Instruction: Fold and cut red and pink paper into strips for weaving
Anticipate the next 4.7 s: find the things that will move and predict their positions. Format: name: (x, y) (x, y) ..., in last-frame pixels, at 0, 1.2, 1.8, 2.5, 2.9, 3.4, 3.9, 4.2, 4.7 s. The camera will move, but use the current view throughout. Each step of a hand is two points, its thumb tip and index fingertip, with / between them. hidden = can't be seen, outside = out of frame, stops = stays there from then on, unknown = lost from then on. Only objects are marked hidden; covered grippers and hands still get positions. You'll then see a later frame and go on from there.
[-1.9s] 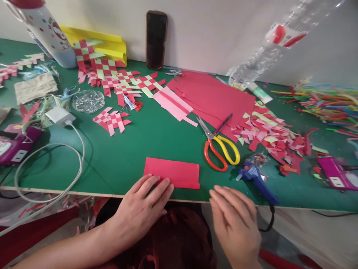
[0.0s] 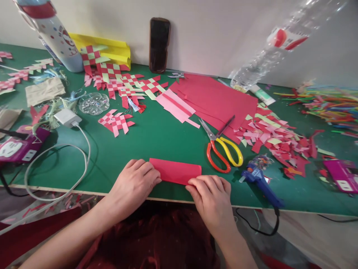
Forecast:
left hand: (160, 176)/(157, 180) (154, 170)/(150, 175) (155, 174)/(162, 176) (158, 177)/(161, 175) (158, 170)/(159, 174) (160, 164)/(156, 167) (157, 167)/(159, 168) (155, 168)/(160, 168) (155, 168)/(156, 171)
right hand: (190, 183)/(189, 184) (193, 177)/(197, 181) (198, 176)/(197, 177) (196, 184)/(196, 181) (198, 180)/(197, 179) (197, 174)/(198, 176) (196, 173)/(198, 173) (197, 174)/(197, 175) (196, 177)/(196, 176)

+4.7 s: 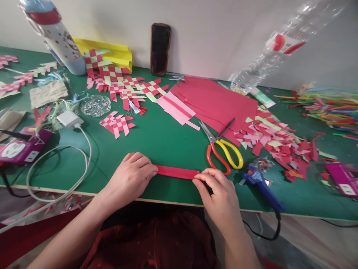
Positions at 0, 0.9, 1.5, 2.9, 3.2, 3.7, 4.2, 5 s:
folded red paper: (176, 173) (176, 170) (176, 168) (166, 154) (172, 158) (178, 148) (184, 144) (189, 143)
left hand: (154, 170)/(156, 173) (160, 168)/(162, 167) (163, 162)/(162, 166) (179, 135)/(176, 150) (183, 150)/(175, 163) (180, 147)/(182, 160) (180, 146)/(181, 157) (183, 146)/(177, 160)
right hand: (196, 179)/(196, 178) (194, 169)/(198, 171) (186, 170)/(183, 170) (186, 137)/(183, 138) (181, 141)/(180, 147) (191, 130)/(190, 140) (197, 129)/(196, 138) (179, 145)/(183, 147)

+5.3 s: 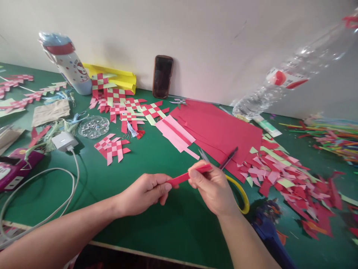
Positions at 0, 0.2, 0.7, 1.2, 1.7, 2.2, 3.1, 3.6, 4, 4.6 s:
folded red paper: (180, 180) (180, 182) (173, 189) (172, 188) (169, 191) (162, 166) (156, 162) (156, 161) (164, 166) (169, 164)
pink paper strip: (187, 150) (187, 150) (187, 150) (187, 150) (187, 150) (187, 149) (181, 153) (178, 157) (169, 158) (164, 161)
left hand: (173, 184)/(176, 192) (174, 186)/(180, 195) (174, 192)/(169, 195) (179, 191)/(169, 194) (175, 186)/(175, 200) (163, 168)/(169, 172) (158, 162)/(164, 164) (157, 162)/(163, 164) (166, 166)/(169, 174) (168, 166)/(168, 179)
right hand: (190, 170)/(191, 178) (196, 167)/(197, 174) (191, 176)/(187, 171) (186, 168)/(190, 182) (177, 173)/(180, 190) (190, 157)/(189, 148) (189, 161)/(186, 157) (186, 161)/(184, 164) (172, 169)/(172, 168) (171, 172)/(177, 168)

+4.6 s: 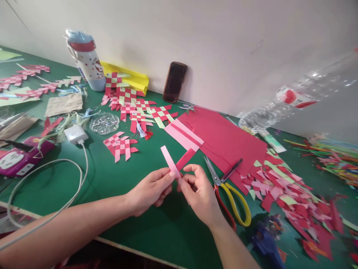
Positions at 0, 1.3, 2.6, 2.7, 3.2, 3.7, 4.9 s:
folded red paper: (177, 168) (176, 186) (180, 198) (181, 197) (179, 201) (184, 193) (188, 187)
pink paper strip: (172, 165) (182, 185) (181, 199) (180, 199) (177, 193) (181, 193) (215, 157)
left hand: (176, 170)/(175, 183) (179, 192)/(180, 195) (180, 190)/(173, 205) (181, 194)/(176, 201) (180, 188)/(169, 194) (179, 196)/(173, 202) (184, 191)/(178, 202)
right hand: (179, 177)/(184, 173) (201, 185)/(196, 187) (201, 197)/(206, 201) (202, 197)/(206, 202) (206, 199)/(210, 201) (204, 196)/(203, 195) (196, 181)/(193, 176)

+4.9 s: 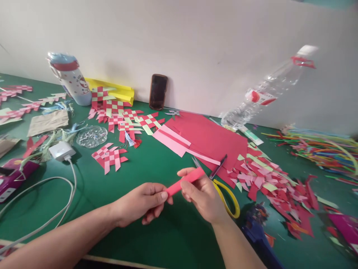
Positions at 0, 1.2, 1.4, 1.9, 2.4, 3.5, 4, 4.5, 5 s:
folded red paper: (176, 188) (172, 189) (163, 210) (155, 232) (156, 225) (152, 222) (151, 222) (150, 218) (149, 217)
left hand: (172, 192)/(169, 204) (168, 194)/(164, 188) (157, 198)/(154, 204) (139, 243)/(146, 234) (135, 233)/(144, 224) (134, 231)/(145, 224) (129, 227)/(130, 228) (134, 220)/(126, 226) (134, 217)/(126, 222)
right hand: (182, 180)/(180, 176) (185, 185)/(183, 170) (177, 208)/(176, 199) (171, 222)/(171, 224) (169, 218)/(165, 205) (161, 247)/(157, 239) (164, 237)/(162, 239) (160, 230)/(164, 237) (161, 226)/(166, 237)

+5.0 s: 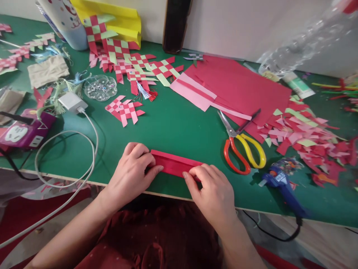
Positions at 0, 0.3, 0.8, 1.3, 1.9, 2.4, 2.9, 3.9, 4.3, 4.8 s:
left hand: (160, 164)/(152, 168) (160, 164)/(152, 167) (158, 162)/(152, 166) (158, 160)/(148, 164) (150, 161)/(159, 155) (183, 202)/(183, 176) (181, 204)/(182, 177) (168, 201)/(171, 174) (162, 198)/(164, 172) (161, 199)/(166, 173)
right hand: (187, 172)/(192, 180) (186, 172)/(191, 180) (198, 174)/(201, 178) (201, 174)/(202, 180) (200, 174)/(202, 180) (199, 173)/(202, 179) (211, 177)/(208, 178) (193, 183)/(188, 173) (197, 181)/(195, 170) (187, 180)/(181, 171)

